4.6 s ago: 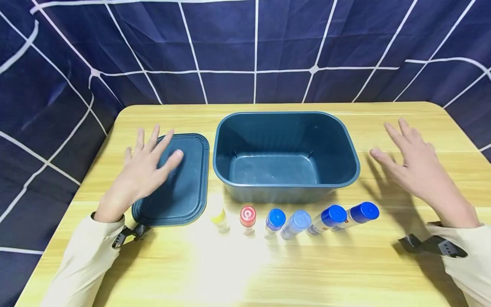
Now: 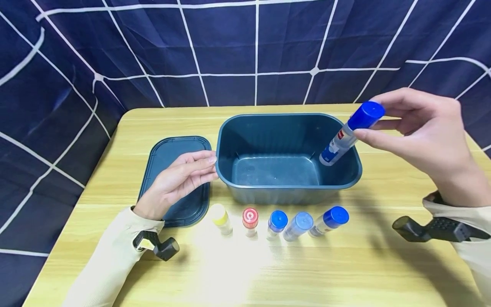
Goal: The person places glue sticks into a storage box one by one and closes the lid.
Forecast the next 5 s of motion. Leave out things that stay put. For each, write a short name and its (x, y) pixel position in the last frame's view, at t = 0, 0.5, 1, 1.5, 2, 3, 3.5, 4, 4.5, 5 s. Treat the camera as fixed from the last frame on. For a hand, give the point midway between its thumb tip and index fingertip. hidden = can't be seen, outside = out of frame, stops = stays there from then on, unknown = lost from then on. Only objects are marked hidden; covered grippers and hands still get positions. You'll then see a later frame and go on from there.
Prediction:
clear glue stick with dark blue cap and red logo: (350, 135) (337, 135) (323, 140) (314, 138) (310, 142) (308, 147) stops
right hand: (373, 124) (358, 125) (340, 130) (326, 129) (324, 133) (321, 134) (359, 143) (370, 210) (356, 222) (337, 231)

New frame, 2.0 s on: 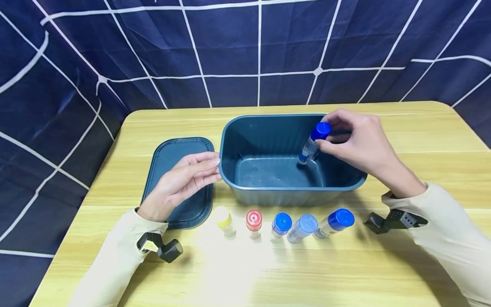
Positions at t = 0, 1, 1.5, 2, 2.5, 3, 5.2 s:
right hand: (328, 133) (326, 135) (365, 144) (376, 212) (361, 224) (342, 233) unknown

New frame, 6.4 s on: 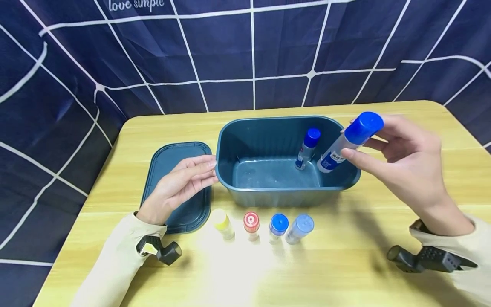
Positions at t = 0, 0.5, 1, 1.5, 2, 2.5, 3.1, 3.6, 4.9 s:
clear glue stick with blue cap and blue label: (348, 143) (333, 148) (327, 152) (317, 162) (315, 170) stops
right hand: (360, 142) (345, 140) (341, 144) (330, 155) (326, 163) (326, 166) (325, 168) (335, 161) (327, 219)

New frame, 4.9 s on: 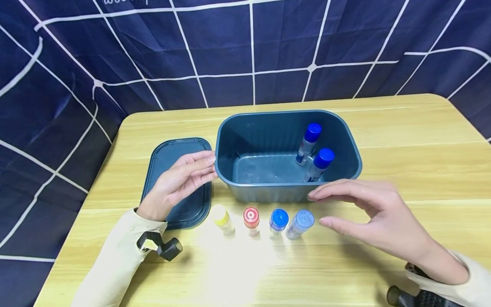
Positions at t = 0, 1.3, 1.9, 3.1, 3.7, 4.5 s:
translucent light blue glue stick: (300, 224) (300, 224) (300, 223) (310, 209) (322, 192) (325, 183)
right hand: (330, 212) (307, 227) (309, 225) (322, 208) (339, 193) (344, 183)

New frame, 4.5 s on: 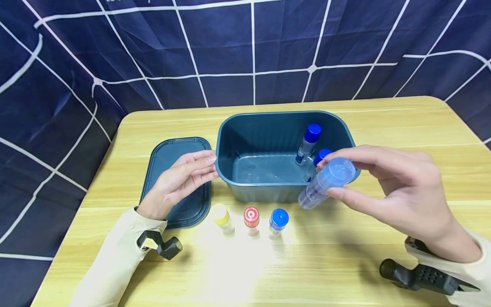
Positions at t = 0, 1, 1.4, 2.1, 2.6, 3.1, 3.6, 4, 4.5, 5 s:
translucent light blue glue stick: (325, 183) (331, 176) (334, 168) (334, 161) (334, 158) (333, 151) (329, 148) (326, 143) (316, 140) (305, 144)
right hand: (344, 183) (358, 173) (362, 164) (363, 156) (361, 153) (360, 147) (354, 140) (351, 136) (334, 131) (319, 137)

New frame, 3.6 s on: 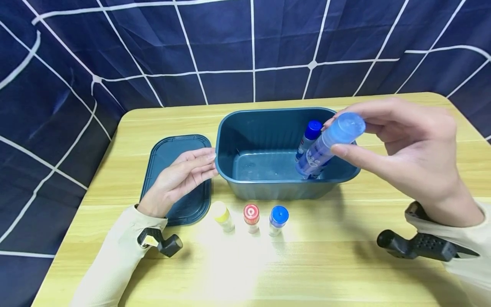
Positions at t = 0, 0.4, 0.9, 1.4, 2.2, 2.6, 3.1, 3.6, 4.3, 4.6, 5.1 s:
translucent light blue glue stick: (329, 145) (326, 139) (316, 136) (305, 141) (302, 147) (300, 153) (300, 156) stops
right hand: (355, 136) (351, 132) (334, 127) (319, 133) (312, 136) (311, 141) (309, 146) stops

